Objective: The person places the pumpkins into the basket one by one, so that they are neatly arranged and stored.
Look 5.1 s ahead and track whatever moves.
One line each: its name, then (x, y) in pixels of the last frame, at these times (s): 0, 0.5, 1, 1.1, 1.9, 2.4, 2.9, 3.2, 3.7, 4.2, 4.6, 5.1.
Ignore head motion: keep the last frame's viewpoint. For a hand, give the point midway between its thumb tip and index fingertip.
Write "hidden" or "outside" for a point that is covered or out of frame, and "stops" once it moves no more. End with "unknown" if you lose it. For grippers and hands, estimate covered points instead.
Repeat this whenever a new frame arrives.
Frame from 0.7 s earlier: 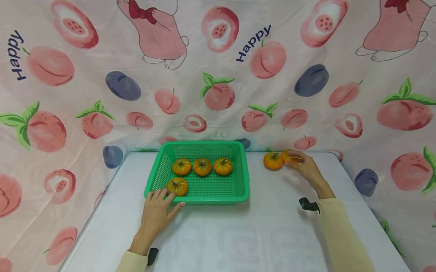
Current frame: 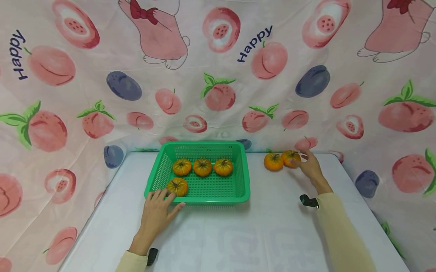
small orange pumpkin: (292, 159) (292, 159) (291, 159) (291, 159) (291, 158) (293, 155) (296, 151) (296, 148) (293, 143) (290, 142) (284, 145) (277, 149)
right hand: (295, 154) (294, 152) (294, 153) (294, 153) (292, 154) (295, 151) (296, 147) (297, 144) (294, 139) (290, 139) (284, 142) (277, 147)

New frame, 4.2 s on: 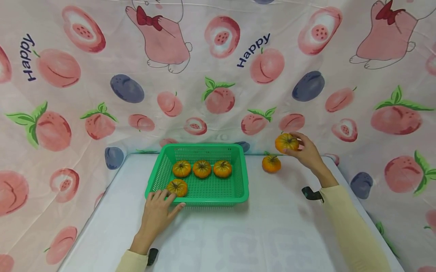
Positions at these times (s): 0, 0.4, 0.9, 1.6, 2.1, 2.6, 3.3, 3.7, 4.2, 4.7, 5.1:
small orange pumpkin: (287, 144) (281, 146) (274, 150) (263, 158) (253, 161) (241, 164) (229, 165) (223, 167) (218, 167) (210, 167) (205, 169)
right hand: (287, 141) (282, 144) (275, 148) (263, 156) (253, 160) (241, 162) (228, 163) (222, 166) (217, 165) (208, 165) (203, 167)

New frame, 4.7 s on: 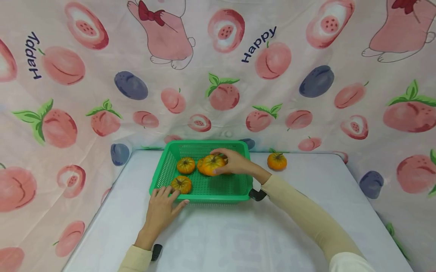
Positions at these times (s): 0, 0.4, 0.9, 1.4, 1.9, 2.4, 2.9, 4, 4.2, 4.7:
small orange pumpkin: (214, 165) (208, 167) (204, 172) (203, 177) (204, 183) stops
right hand: (212, 163) (207, 164) (202, 171) (201, 175) (202, 181) (202, 183) (202, 181) (211, 171) (216, 170) (227, 166)

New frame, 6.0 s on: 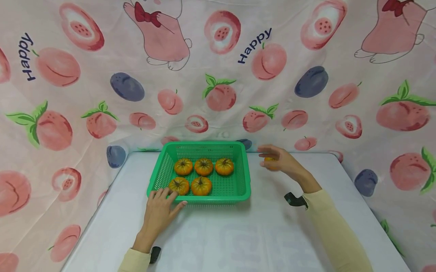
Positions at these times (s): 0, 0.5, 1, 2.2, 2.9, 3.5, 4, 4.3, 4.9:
right hand: (260, 156) (267, 156) (272, 158) (281, 158) unknown

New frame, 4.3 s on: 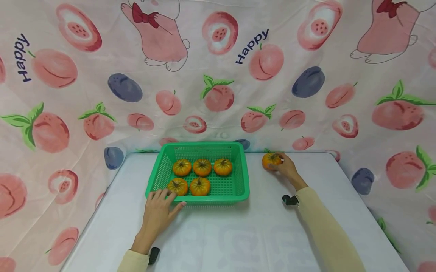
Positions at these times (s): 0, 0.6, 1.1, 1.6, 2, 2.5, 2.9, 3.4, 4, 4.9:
small orange pumpkin: (272, 161) (271, 159) (268, 158) (261, 157) (257, 159) (249, 163) (243, 166) (236, 167) (229, 169) (221, 172)
right hand: (273, 158) (273, 157) (269, 156) (262, 156) (257, 158) (249, 162) (244, 164) (236, 166) (229, 168) (220, 172)

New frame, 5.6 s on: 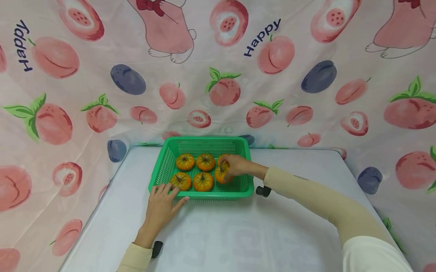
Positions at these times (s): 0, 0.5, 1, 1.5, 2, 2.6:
right hand: (222, 172) (221, 178) (222, 178) (222, 176) (229, 171) (248, 162)

